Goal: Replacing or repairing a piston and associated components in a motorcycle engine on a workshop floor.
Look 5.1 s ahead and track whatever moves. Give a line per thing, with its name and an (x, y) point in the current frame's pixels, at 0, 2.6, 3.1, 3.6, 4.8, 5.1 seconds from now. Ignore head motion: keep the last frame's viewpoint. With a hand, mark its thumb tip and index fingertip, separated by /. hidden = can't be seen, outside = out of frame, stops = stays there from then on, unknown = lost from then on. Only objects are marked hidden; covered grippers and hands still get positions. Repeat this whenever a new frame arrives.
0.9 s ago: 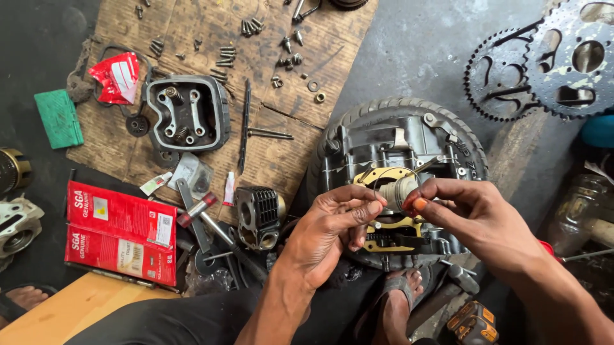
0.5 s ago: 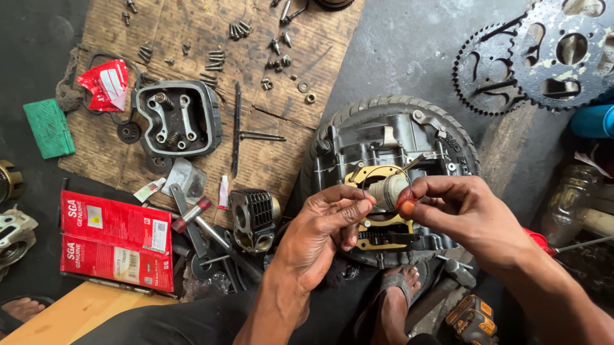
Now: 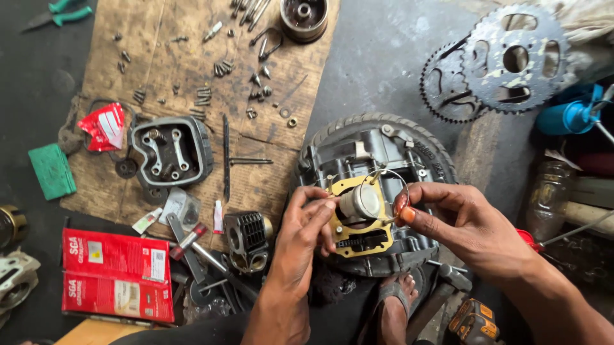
thin metal piston ring: (386, 196) hidden hidden hidden (416, 289) (388, 294)
silver piston: (360, 202) (382, 173) (382, 173) (382, 173) (351, 219) (341, 224)

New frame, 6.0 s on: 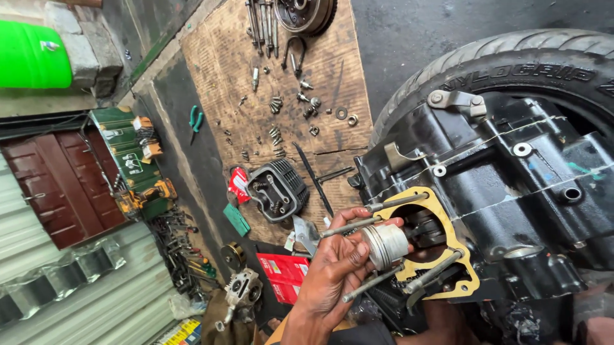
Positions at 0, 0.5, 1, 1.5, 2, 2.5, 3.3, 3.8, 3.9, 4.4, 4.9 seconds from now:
silver piston: (386, 244) (383, 245) (383, 244) (395, 239) (393, 239) (397, 238) (398, 239) (397, 232) (397, 226) (452, 180) (465, 184)
dark grey cleaning rag: (501, 322) (495, 328) (486, 333) (586, 283) (441, 238) (450, 245) (587, 211) (484, 229) (537, 228) outside (489, 184)
left hand: (367, 241)/(367, 210) (367, 240)/(367, 212) (366, 242)/(366, 212) (374, 240)/(371, 213) (387, 243)/(387, 214) (388, 242)/(388, 217) (387, 244)/(385, 217) (375, 242)/(375, 216) (371, 241)/(371, 215) (349, 216)/(359, 198) (349, 212)/(371, 196)
right hand: (510, 343)/(484, 299) outside/(496, 314) outside/(489, 320) (556, 273)/(517, 249) (425, 257)/(408, 231) (449, 266)/(421, 247) (460, 247)/(422, 213) (498, 266)/(457, 233) (527, 246)/(496, 221) (597, 191)/(588, 184) (416, 248)/(377, 222)

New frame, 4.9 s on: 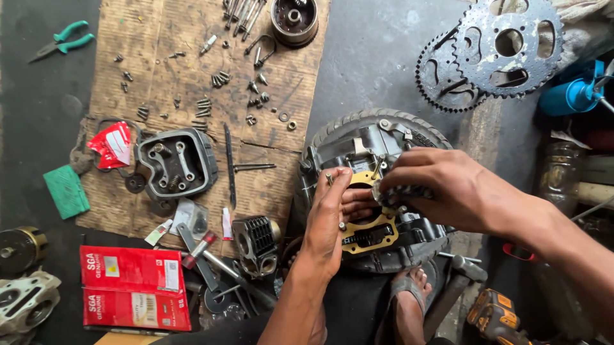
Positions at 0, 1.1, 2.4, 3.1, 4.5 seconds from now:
silver piston: (382, 194) (377, 196) (383, 185) (375, 182) (372, 184)
dark grey cleaning rag: (408, 192) (395, 162) (441, 200) (413, 160) (438, 153)
left hand: (345, 174)/(351, 171) (323, 172)/(343, 178) (340, 178)/(343, 172) (335, 177)/(340, 167) (328, 182)/(339, 171)
right hand: (404, 203)/(377, 182) (409, 208)/(375, 214) (425, 203)/(418, 200) (395, 157)/(398, 150) (429, 206)/(405, 185)

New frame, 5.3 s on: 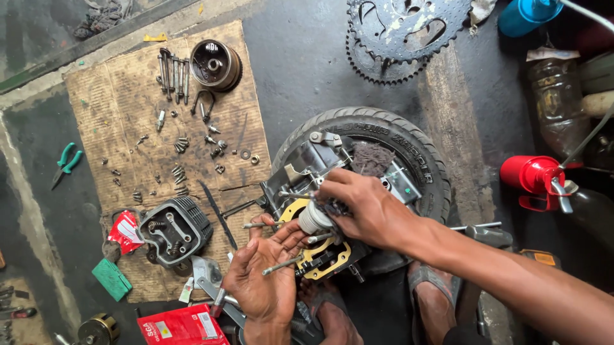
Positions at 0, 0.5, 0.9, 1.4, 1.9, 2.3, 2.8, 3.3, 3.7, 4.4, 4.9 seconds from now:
silver piston: (316, 217) (319, 219) (315, 223) (321, 217) (325, 227) stops
dark grey cleaning rag: (363, 171) (367, 174) (355, 190) (389, 219) outside outside outside outside outside outside outside
left hand: (250, 242)/(271, 219) (254, 244)/(273, 221) (254, 247)/(274, 223) (254, 253)/(268, 220) outside outside outside outside outside outside outside
right hand: (334, 214)/(323, 199) (346, 221)/(335, 200) (336, 226)/(319, 212) (402, 235)/(376, 216) outside outside outside (364, 294)/(358, 288) (364, 290)/(359, 281) (362, 281)/(352, 266) (356, 286)/(346, 275)

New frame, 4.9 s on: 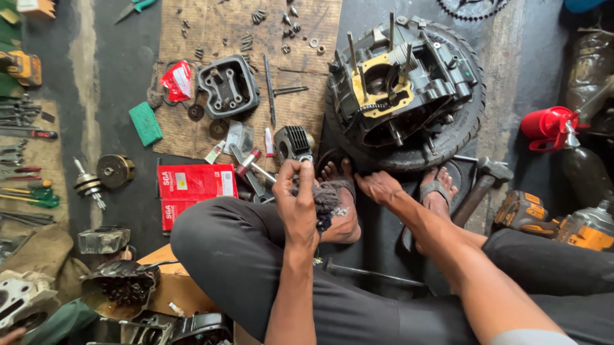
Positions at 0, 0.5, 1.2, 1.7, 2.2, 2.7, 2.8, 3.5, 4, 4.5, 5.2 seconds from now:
thin metal piston ring: hidden (396, 198) (331, 224) (352, 252) (355, 246) (350, 247) (349, 249) (357, 263) stops
dark grey cleaning rag: (320, 204) (337, 229) (378, 275) (377, 280) (392, 261) (382, 269) (387, 267) (395, 258) (402, 256) (396, 287) (399, 265)
left hand: (307, 163)/(311, 179) (380, 200)/(360, 204) (321, 237)/(340, 242) (339, 255)/(338, 273) (356, 259)/(352, 279) (328, 256)/(342, 261) (327, 258)/(343, 263) (338, 262)/(352, 269) (342, 263)/(358, 273) (331, 259)/(348, 267) (337, 271)/(355, 276)
right hand: (367, 186)/(359, 177) (402, 194)/(401, 186) (390, 271)/(378, 249) (365, 270)/(356, 264) (376, 253)/(375, 250) (364, 276)/(362, 262) (365, 280)/(363, 265) (373, 266)/(375, 262) (378, 266)/(382, 255) (379, 300)/(377, 292) (380, 275)/(370, 264)

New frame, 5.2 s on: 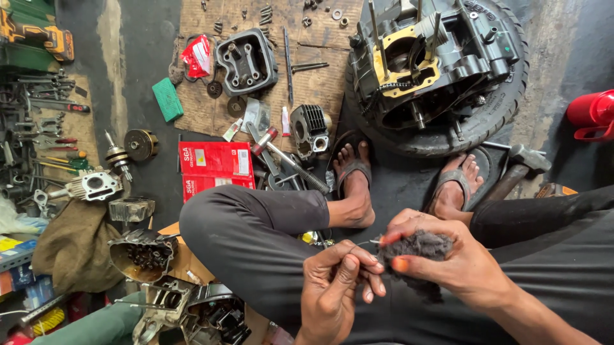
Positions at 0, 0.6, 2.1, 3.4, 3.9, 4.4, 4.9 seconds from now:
thin metal piston ring: (369, 245) (386, 256) (387, 253) (395, 258) (371, 258) (389, 264) (372, 258)
dark grey cleaning rag: (416, 254) (426, 250) (414, 265) (414, 255) (430, 248) (454, 226) (429, 251)
left hand: (350, 256)/(369, 261) (382, 264)/(376, 244) (379, 261)/(380, 254) (378, 250)/(381, 245) (347, 234)/(355, 240) (378, 252)/(383, 258) (356, 246)/(362, 252)
right hand: (395, 262)/(385, 251) (396, 263)/(404, 243) (417, 278)/(398, 250) (401, 261)/(402, 241) (402, 255)/(405, 250) (448, 206)/(446, 208) (400, 262)/(399, 258)

